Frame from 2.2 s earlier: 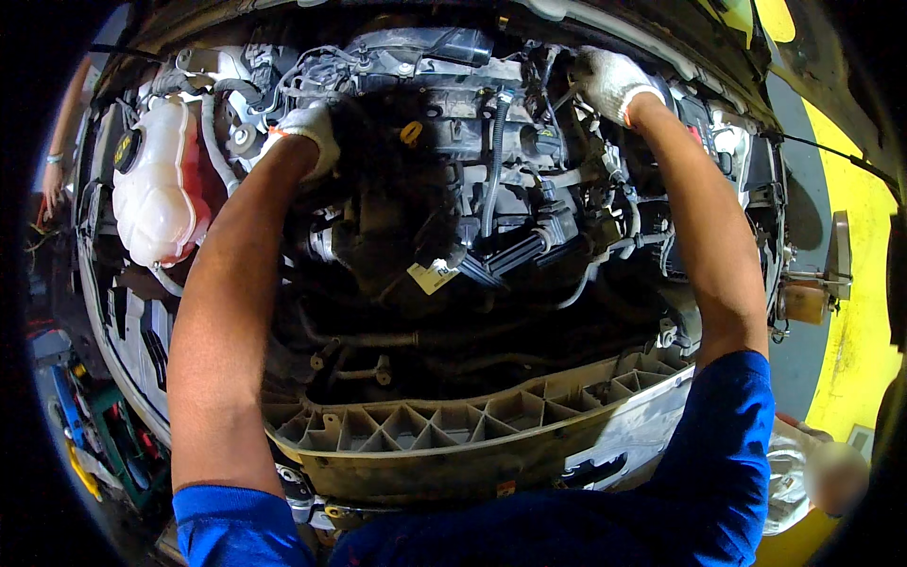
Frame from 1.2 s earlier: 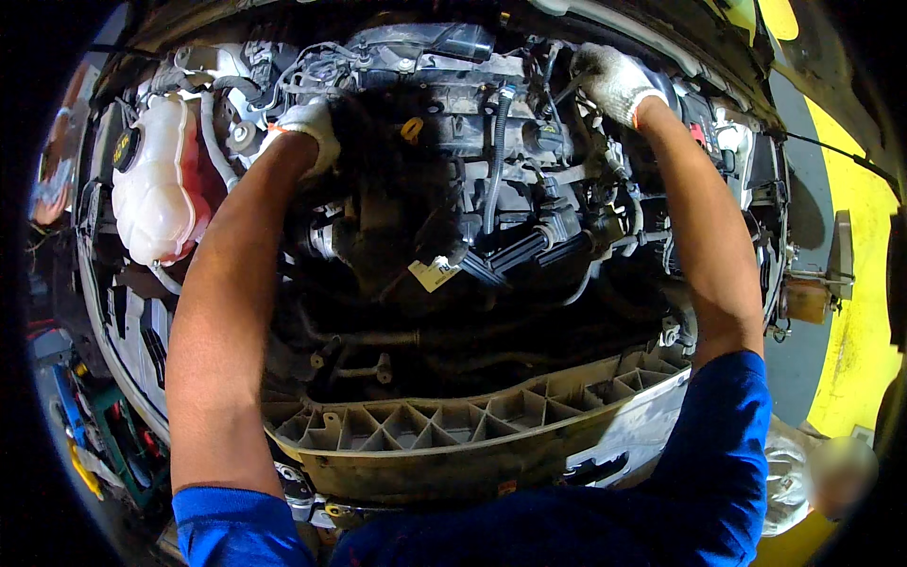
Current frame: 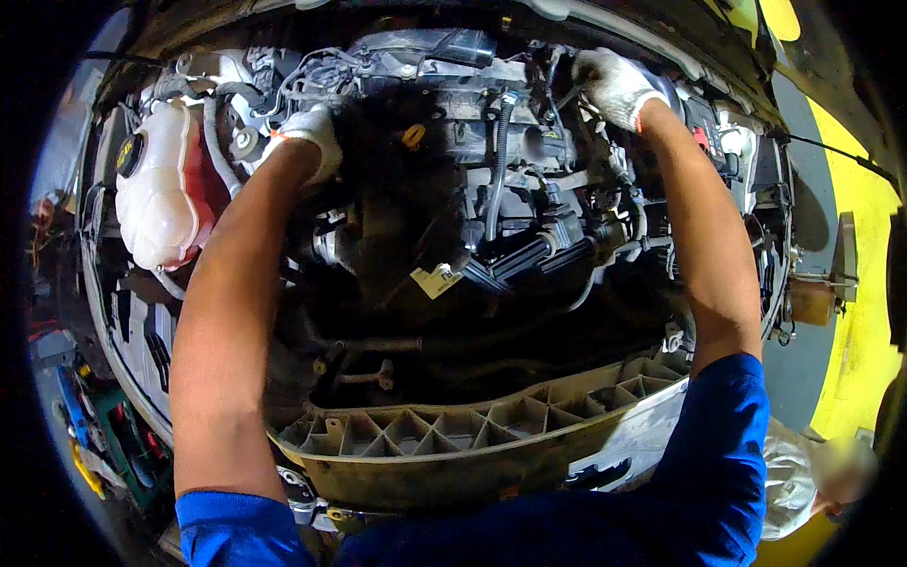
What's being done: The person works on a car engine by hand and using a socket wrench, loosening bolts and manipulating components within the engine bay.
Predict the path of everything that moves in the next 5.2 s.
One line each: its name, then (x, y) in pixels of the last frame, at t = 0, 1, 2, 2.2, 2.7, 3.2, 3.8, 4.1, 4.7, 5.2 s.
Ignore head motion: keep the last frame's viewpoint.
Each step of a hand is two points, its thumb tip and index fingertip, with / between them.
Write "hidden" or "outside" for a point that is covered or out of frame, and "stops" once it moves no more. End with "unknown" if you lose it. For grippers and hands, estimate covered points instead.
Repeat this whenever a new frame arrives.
metal socket wrench: (570, 96) (631, 66) (499, 269) (517, 289) (538, 314) (544, 330) (550, 335) (551, 337) (556, 338) (558, 337)
left hand: (321, 156)/(316, 132) (321, 150)/(318, 127) (542, 278)/(536, 287) (559, 293)/(558, 300) (560, 325)/(559, 324) (558, 344)/(558, 339) (560, 346)/(555, 349) stops
right hand: (583, 82)/(578, 73) (599, 61)/(605, 65) (570, 96)/(573, 93) (557, 101)/(557, 96) (567, 117)/(567, 115) (565, 112)/(563, 102) (570, 120)/(568, 113) (565, 115)/(568, 109) (570, 117)/(570, 114) (573, 117)/(570, 113)

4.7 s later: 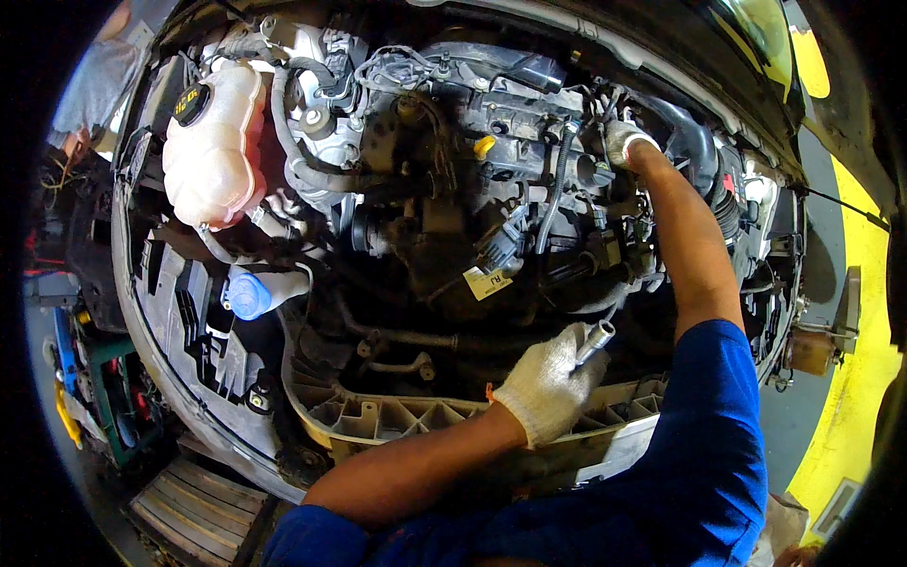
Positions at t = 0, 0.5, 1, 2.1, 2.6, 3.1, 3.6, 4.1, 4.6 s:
right hand: (610, 149)/(610, 147) (613, 150)/(611, 146) (609, 151)/(612, 147) (610, 148)/(611, 145) (613, 151)/(611, 146) (608, 151)/(609, 146) (608, 150)/(611, 147) (606, 147)/(609, 144) (615, 131)/(620, 116)

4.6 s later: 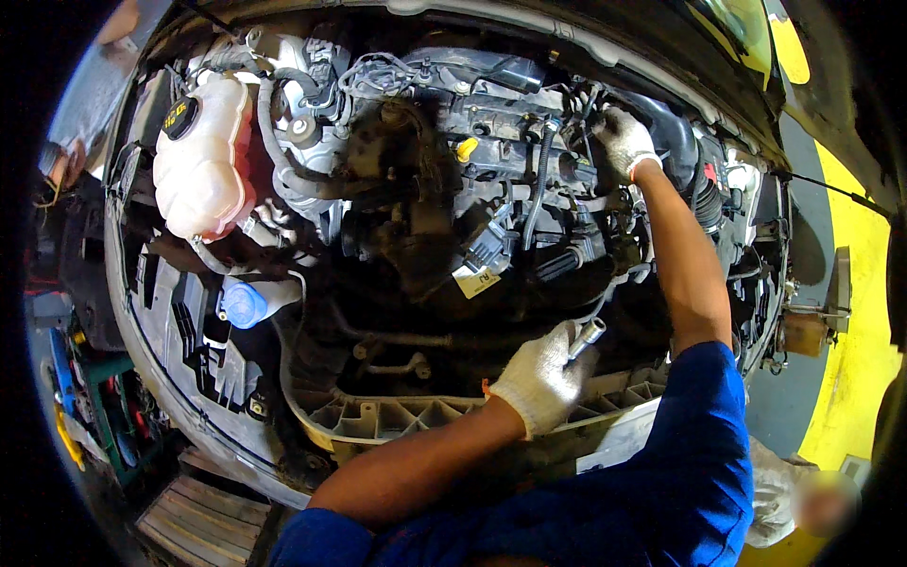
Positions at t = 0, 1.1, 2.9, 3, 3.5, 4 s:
right hand: (596, 128)/(601, 113) (555, 119)/(556, 113) (538, 132)/(527, 114) (541, 128)/(535, 111) (542, 131)/(528, 109) (536, 133)/(528, 109)

